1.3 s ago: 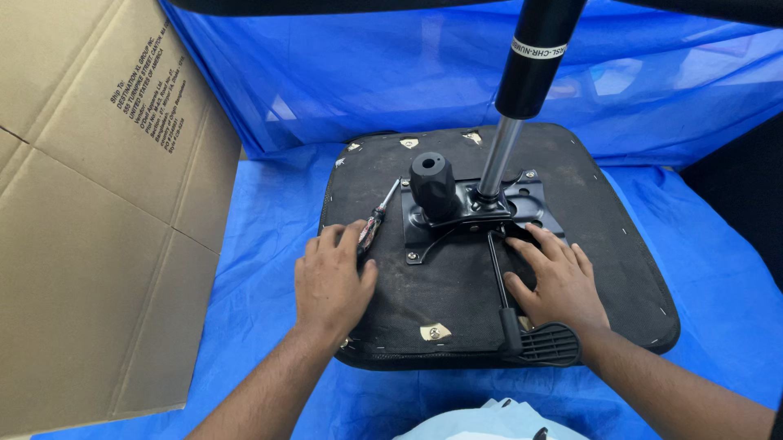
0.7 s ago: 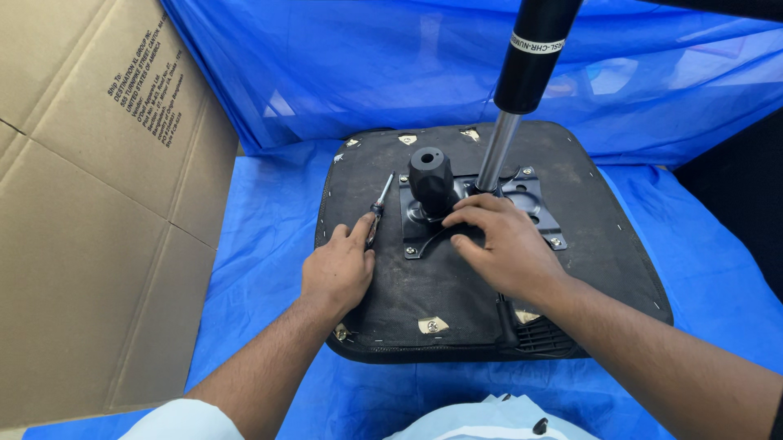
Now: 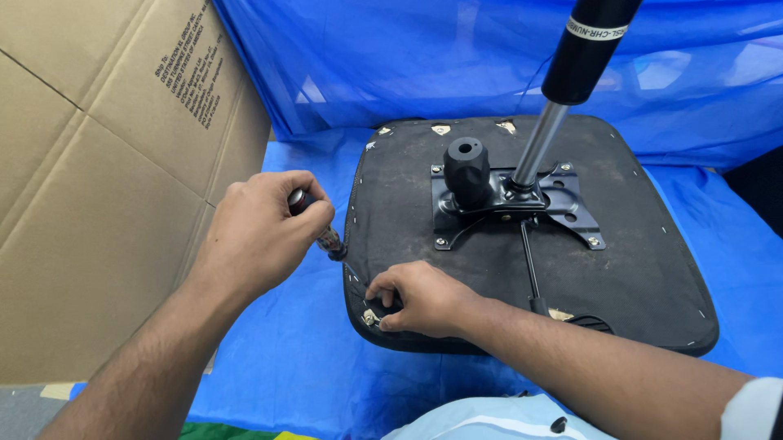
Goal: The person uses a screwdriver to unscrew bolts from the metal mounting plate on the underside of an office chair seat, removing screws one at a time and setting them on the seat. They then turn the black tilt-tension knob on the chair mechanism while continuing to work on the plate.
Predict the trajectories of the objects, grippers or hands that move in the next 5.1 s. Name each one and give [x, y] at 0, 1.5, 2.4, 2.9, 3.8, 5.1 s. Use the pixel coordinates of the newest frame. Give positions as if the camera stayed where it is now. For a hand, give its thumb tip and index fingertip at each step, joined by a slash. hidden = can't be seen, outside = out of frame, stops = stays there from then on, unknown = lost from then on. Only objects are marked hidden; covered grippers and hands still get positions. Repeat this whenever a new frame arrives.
screwdriver with patterned handle: [334, 248] [335, 285] [340, 289] [343, 286] [344, 288] [343, 281]
left hand: [320, 208]/[319, 216] [330, 241]/[317, 256] [340, 244]/[323, 251] [342, 255]/[325, 238] [342, 243]/[332, 242] [340, 232]/[334, 224]
right hand: [386, 326]/[373, 298] [371, 321]/[373, 312] stops

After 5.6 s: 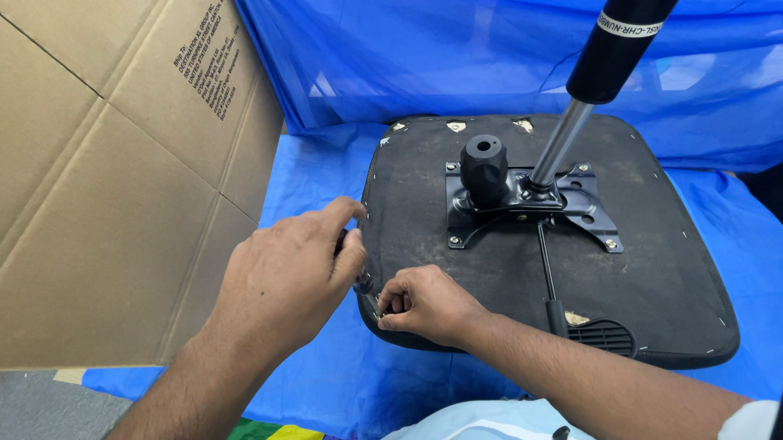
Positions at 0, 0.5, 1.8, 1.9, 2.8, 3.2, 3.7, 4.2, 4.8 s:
left hand: [358, 232]/[355, 211] [358, 240]/[356, 218] [365, 246]/[353, 237] [365, 247]/[347, 250] [361, 239]/[349, 247] [355, 240]/[351, 235] [366, 234]/[354, 230] [364, 232]/[358, 229] [356, 237]/[351, 247]

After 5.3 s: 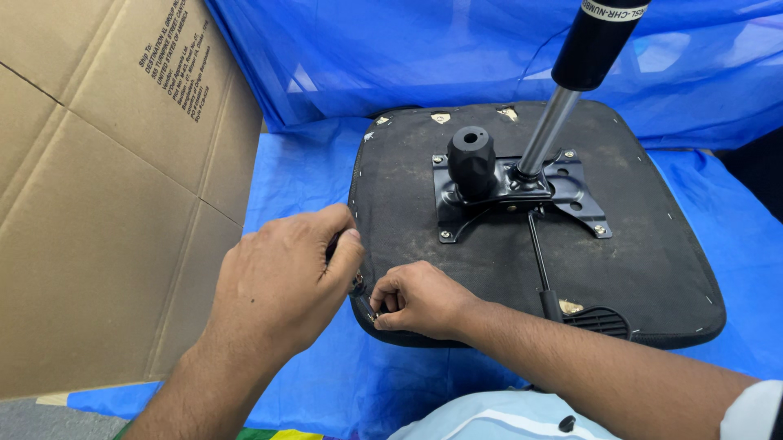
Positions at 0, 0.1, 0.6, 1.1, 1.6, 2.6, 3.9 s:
screwdriver with patterned handle: [357, 282] [358, 282] [359, 280] [354, 274] [355, 272] stops
left hand: [349, 236]/[337, 249] [351, 237]/[340, 235] [348, 232]/[340, 233] [343, 227]/[336, 234] [345, 225]/[340, 224] [341, 228]/[337, 235] [349, 217]/[331, 233]

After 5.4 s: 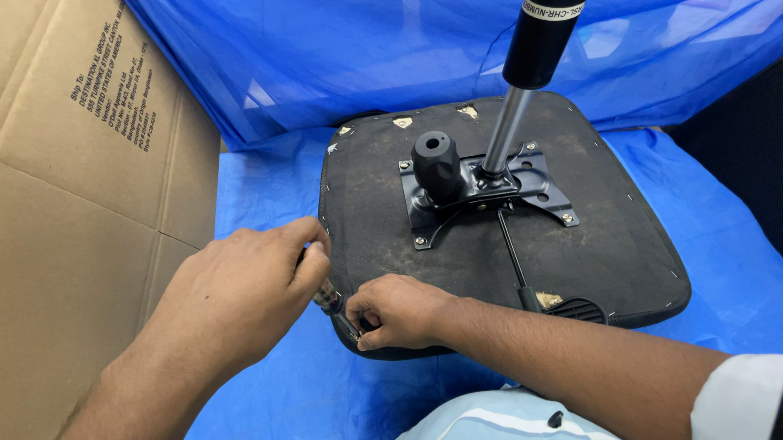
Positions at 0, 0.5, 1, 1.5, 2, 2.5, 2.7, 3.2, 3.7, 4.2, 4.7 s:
screwdriver with patterned handle: [328, 298] [331, 298] [326, 295] [324, 296] [319, 297] [286, 260] [272, 252] [270, 246] [283, 254] [284, 247] [286, 248]
left hand: [309, 252]/[308, 256] [311, 258]/[308, 253] [312, 245]/[304, 250] [319, 238]/[305, 245] [314, 243]/[303, 248] [268, 205]/[259, 223] [240, 205]/[232, 231] [233, 213]/[236, 231] [250, 218]/[251, 236] [254, 210]/[253, 227] [257, 211]/[258, 229]

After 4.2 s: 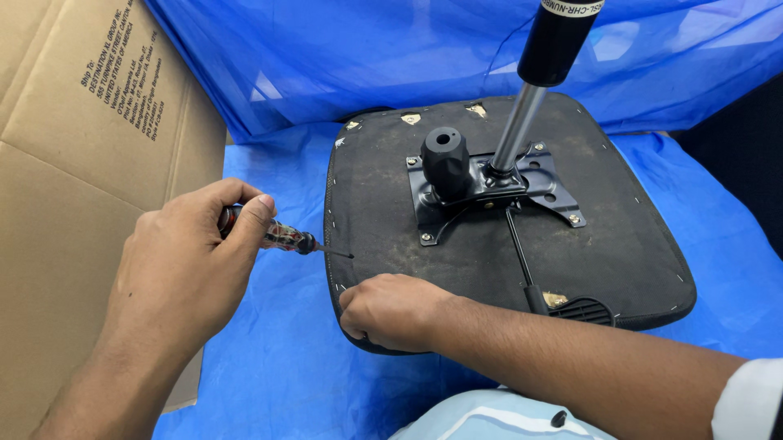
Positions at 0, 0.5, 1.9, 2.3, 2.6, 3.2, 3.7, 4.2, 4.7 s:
screwdriver with patterned handle: [294, 240] [295, 241] [309, 238] [312, 242] [308, 244] [306, 260] [319, 243] [336, 259] [337, 258]
left hand: [264, 201]/[263, 219] [268, 202]/[267, 221] [285, 201]/[283, 215] [295, 200]/[286, 215] [292, 202]/[283, 220] [280, 232]/[277, 248] [305, 243]/[292, 226] [338, 297]/[320, 267] [338, 295]/[318, 263]
right hand: [367, 330]/[370, 337] [366, 334]/[370, 331] [366, 326]/[372, 331] [363, 328]/[375, 318] [371, 331]/[366, 335] [366, 343]/[369, 347] [368, 332]/[374, 336] [360, 332]/[365, 329] [370, 336]/[368, 344]

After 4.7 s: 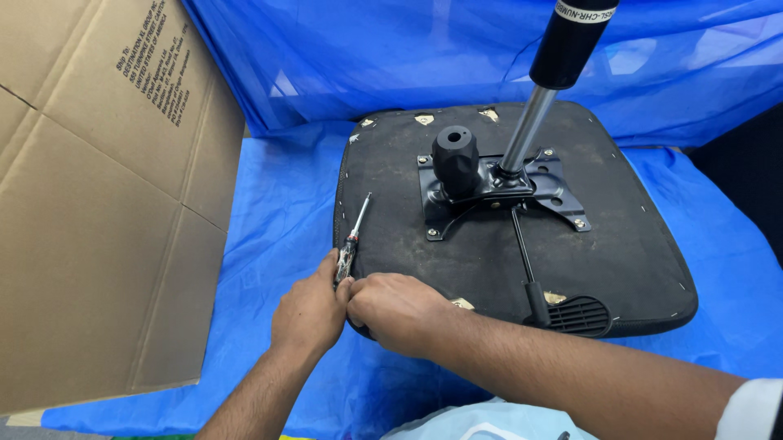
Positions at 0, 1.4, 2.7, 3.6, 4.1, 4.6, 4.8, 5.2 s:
screwdriver with patterned handle: [350, 244] [352, 243] [353, 245] [352, 244] [355, 241] [355, 248] [363, 232] [420, 197]
small metal bolt: hidden [365, 312] hidden hidden hidden [460, 271] [457, 264] [457, 264]
left hand: [349, 279]/[332, 249] [346, 281]/[334, 251] [347, 281]/[334, 250] [345, 280]/[332, 250] [347, 276]/[333, 249] [349, 280]/[335, 251] [355, 248]/[348, 224] [424, 175]/[400, 174]
right hand: [378, 320]/[375, 328] [368, 314]/[375, 312] [371, 313]/[380, 316] [377, 321]/[379, 330] [367, 294]/[364, 301] [455, 279]/[450, 272] [469, 257]/[460, 247] [455, 232]/[452, 217]

